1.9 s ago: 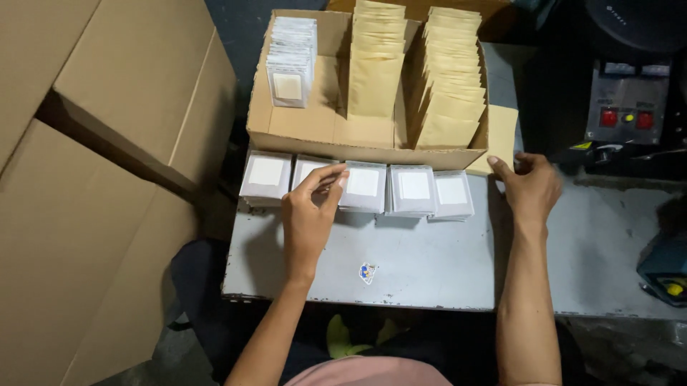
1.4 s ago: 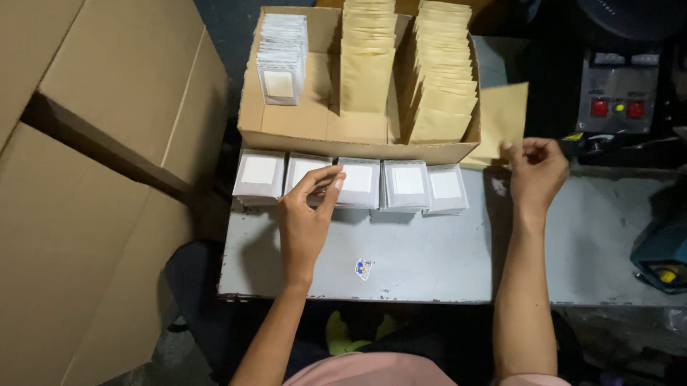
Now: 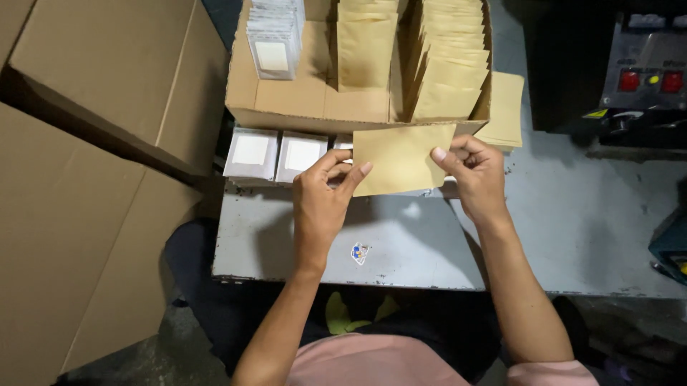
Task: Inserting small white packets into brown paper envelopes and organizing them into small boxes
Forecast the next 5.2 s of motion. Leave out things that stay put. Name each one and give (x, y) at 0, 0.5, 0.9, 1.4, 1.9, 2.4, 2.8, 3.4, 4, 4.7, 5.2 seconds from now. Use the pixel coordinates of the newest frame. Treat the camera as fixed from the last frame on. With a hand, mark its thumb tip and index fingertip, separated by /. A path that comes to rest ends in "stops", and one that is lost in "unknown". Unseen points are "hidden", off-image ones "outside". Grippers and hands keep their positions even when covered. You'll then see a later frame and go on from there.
brown paper envelope: (403, 160) (407, 157) (420, 172) (389, 156) (396, 176) (390, 160) (400, 172) (383, 159) (384, 161) (397, 167) (396, 162)
left hand: (365, 164)/(358, 162) (368, 174)/(360, 163) (360, 183)/(395, 162) (357, 169)/(327, 142) (352, 179)/(332, 142) (351, 168)/(347, 159) (362, 179)/(330, 138) (346, 166)/(337, 156) (348, 164)/(339, 153) (370, 179)/(360, 168) (369, 174)/(358, 163)
right hand: (439, 153)/(443, 151) (432, 169)/(444, 150) (436, 171)/(454, 138) (471, 145)/(443, 131) (434, 168)/(440, 169) (426, 167)/(444, 139) (442, 158)/(444, 163) (428, 158)/(446, 129) (420, 173)/(441, 159) (427, 161)/(437, 160) (435, 164)/(434, 151)

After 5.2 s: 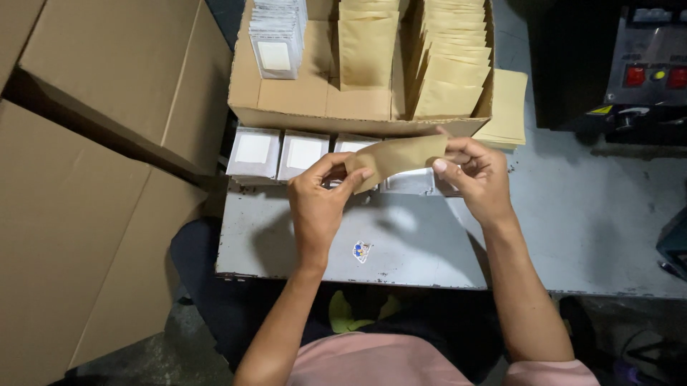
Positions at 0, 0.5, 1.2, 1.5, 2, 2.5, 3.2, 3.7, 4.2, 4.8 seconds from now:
brown paper envelope: (396, 159) (400, 160) (417, 151) (406, 162) (380, 157) (326, 165) (285, 151) (294, 146) (324, 147) (326, 158)
small white packet: hidden hidden (442, 179) (442, 179) (442, 179) (442, 179) (439, 170) (456, 171) (418, 172) (376, 177)
left hand: (369, 170)/(358, 160) (355, 158)/(359, 156) (377, 172)/(370, 151) (348, 151)/(351, 147) (359, 178)/(306, 125) (341, 176)/(289, 122) (289, 146)/(251, 118) (279, 136)/(255, 126) (311, 132)/(284, 126) (332, 147)/(282, 133)
right hand: (435, 160)/(434, 148) (449, 162)/(439, 155) (474, 153)/(458, 145) (458, 156)/(442, 157) (400, 202)/(400, 166) (344, 233)/(347, 184) (434, 185)/(470, 176) (458, 183)/(483, 177) (433, 173)/(462, 172) (391, 174)/(399, 175)

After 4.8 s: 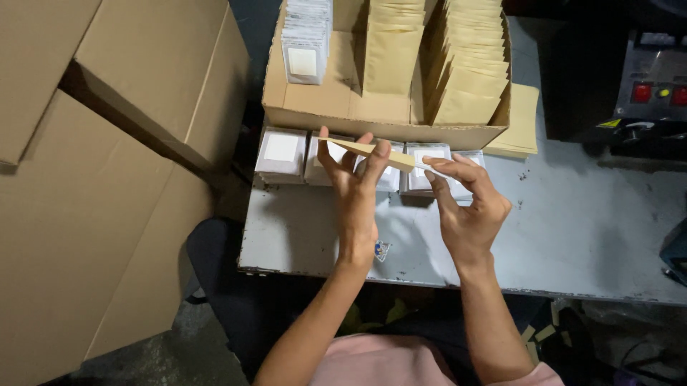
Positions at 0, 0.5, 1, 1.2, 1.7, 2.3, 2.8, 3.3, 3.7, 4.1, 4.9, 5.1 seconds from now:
brown paper envelope: (370, 152) (375, 156) (379, 156) (393, 159) (411, 181) (386, 175) (404, 73) (392, 71) (393, 70) (393, 64) stops
left hand: (386, 140)/(324, 130) (385, 141)/(330, 138) (368, 138)/(340, 138) (366, 144)/(375, 143) (399, 164)/(394, 153) (362, 146)/(363, 145) (376, 57)/(375, 45) (369, 61)/(370, 44) (370, 66)/(366, 32) (369, 69)/(358, 24) (378, 120)/(378, 101) (380, 119)/(378, 101)
right hand: (429, 170)/(439, 171) (418, 168)/(441, 156) (426, 180)/(439, 152) (402, 181)/(443, 138) (421, 169)/(431, 159) (387, 196)/(391, 174) (427, 63)/(452, 61) (423, 59)/(424, 46) (424, 64)/(423, 38) (426, 64)/(436, 22) (511, 138)/(542, 131) (513, 142)/(541, 133)

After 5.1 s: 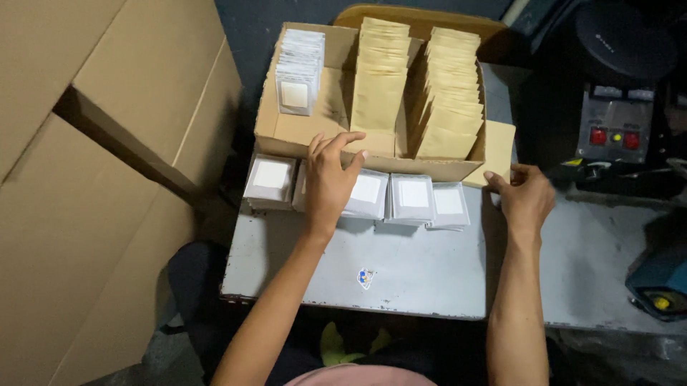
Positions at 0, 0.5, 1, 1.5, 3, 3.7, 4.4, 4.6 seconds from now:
brown paper envelope: (494, 153) (564, 119) (437, 166) (408, 178) (436, 225) (395, 184) stops
left hand: (366, 153)/(364, 137) (390, 156)/(388, 142) (409, 186)/(404, 182) (373, 178)/(372, 182) (411, 215)/(400, 187) (368, 194)/(364, 197) stops
right hand: (489, 176)/(513, 169) (524, 154)/(543, 147) (441, 190)/(451, 179) (446, 182)/(444, 178) (448, 215)/(446, 206) (431, 190)/(444, 167) (430, 194)/(443, 181) (432, 197)/(441, 178)

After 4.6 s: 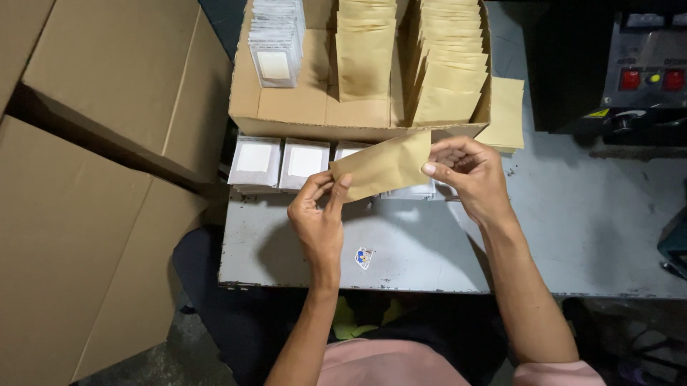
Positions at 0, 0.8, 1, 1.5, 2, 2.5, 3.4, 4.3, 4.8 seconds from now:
brown paper envelope: (381, 165) (397, 171) (401, 175) (396, 178) (407, 167) (385, 190) (329, 192) (318, 174) (322, 165)
small white packet: (440, 185) (440, 185) (440, 185) (440, 185) (440, 185) (440, 185) (440, 185) (443, 175) (464, 172)
left hand: (347, 175)/(343, 175) (352, 179)/(354, 177) (358, 180)/(353, 169) (357, 181)/(352, 173) (365, 193)/(352, 172) (337, 192)/(330, 183) (345, 212)/(295, 154) (325, 180)/(286, 145) (321, 165)/(287, 145)
right hand: (423, 170)/(433, 148) (433, 170)/(433, 158) (431, 166)/(418, 160) (434, 165)/(418, 165) (453, 157)/(436, 152) (427, 178)/(415, 186) (339, 261)/(346, 208) (437, 195)/(472, 184) (471, 191)/(491, 183)

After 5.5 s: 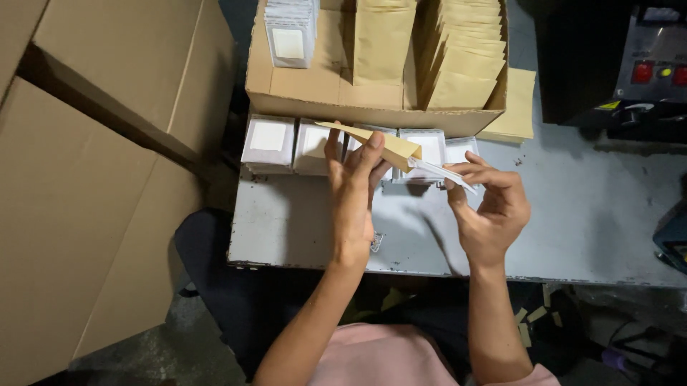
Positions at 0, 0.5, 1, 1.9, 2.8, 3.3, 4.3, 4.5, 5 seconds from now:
brown paper envelope: (372, 144) (365, 142) (381, 151) (406, 162) (383, 142) (385, 48) (379, 57) stops
left hand: (380, 132)/(336, 122) (387, 134)/(322, 125) (406, 146)/(336, 131) (379, 151)/(378, 146) (358, 107)/(359, 107) (358, 25)/(358, 19) (345, 45)/(352, 15) (344, 48)/(344, 10) (336, 87)/(331, 57)
right hand: (444, 177)/(467, 181) (445, 175)/(450, 186) (433, 169)/(440, 172) (411, 172)/(426, 159) (404, 163)/(413, 135) (419, 34)/(429, 31) (406, 59)/(406, 40) (414, 52)/(425, 18) (534, 103)/(544, 89)

